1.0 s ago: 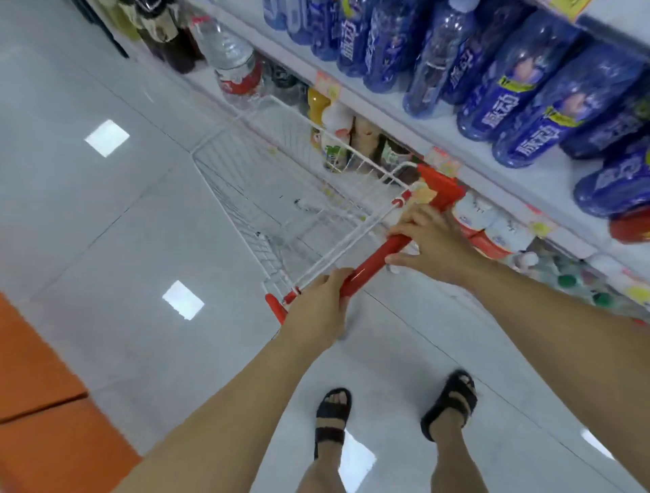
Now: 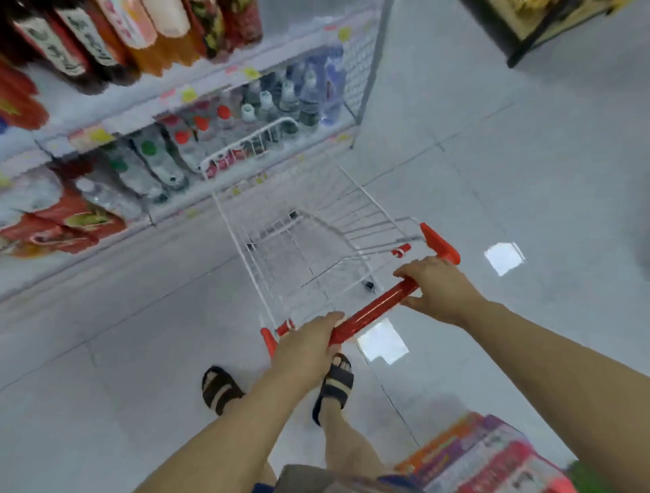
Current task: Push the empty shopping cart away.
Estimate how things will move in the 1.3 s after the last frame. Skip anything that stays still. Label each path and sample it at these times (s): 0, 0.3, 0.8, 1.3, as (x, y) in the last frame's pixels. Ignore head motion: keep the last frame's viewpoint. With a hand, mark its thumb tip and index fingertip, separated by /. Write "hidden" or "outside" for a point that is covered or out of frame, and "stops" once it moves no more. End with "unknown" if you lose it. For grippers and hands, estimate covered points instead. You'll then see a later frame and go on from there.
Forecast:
white wire shopping cart with red handle: (315, 234) (458, 215) (630, 266) outside
left hand: (340, 337)/(345, 304) (392, 284)/(411, 271) (525, 262)/(557, 238) (628, 301)/outside
right hand: (396, 296)/(392, 273) (506, 327)/(499, 306) (581, 357)/(578, 345) (644, 403)/(648, 394)

